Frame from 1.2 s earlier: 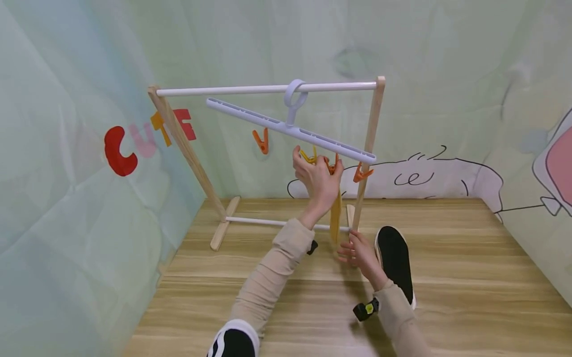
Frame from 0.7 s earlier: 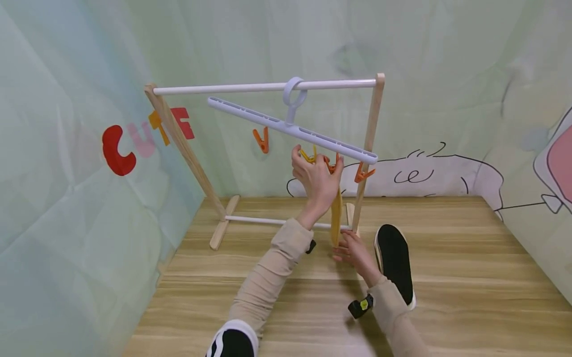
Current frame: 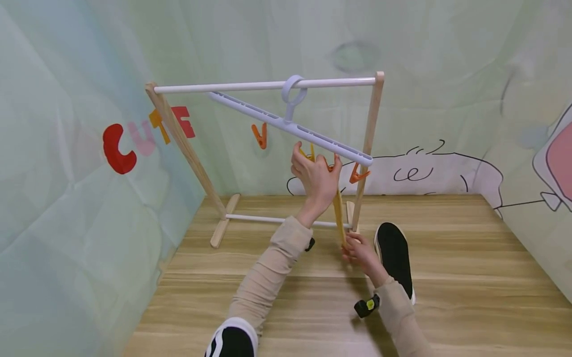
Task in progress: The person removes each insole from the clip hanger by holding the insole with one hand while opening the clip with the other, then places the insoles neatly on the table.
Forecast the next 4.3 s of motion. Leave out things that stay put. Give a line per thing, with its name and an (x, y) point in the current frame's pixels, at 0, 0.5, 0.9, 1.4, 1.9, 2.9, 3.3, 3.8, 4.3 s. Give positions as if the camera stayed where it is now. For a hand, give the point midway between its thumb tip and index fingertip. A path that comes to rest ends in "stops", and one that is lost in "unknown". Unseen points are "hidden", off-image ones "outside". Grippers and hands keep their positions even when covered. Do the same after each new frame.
yellow and white insole: (339, 213) (340, 216) (342, 221) (351, 223) (354, 223) (368, 239) (379, 236) (390, 234) (405, 230)
right hand: (334, 234) (342, 237) (352, 238) (363, 242) (367, 246) (380, 245) (388, 242) (396, 240) (410, 238)

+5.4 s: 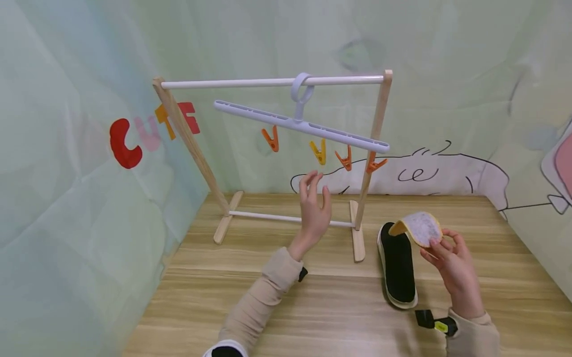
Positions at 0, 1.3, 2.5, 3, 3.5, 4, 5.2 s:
yellow and white insole: (416, 226) (412, 223) (405, 230) (412, 236) (403, 238) (399, 242) (399, 258)
left hand: (314, 180) (320, 217) (324, 223) stops
right hand: (421, 233) (412, 230) (402, 240) (412, 241) (405, 245) (396, 254) (391, 279)

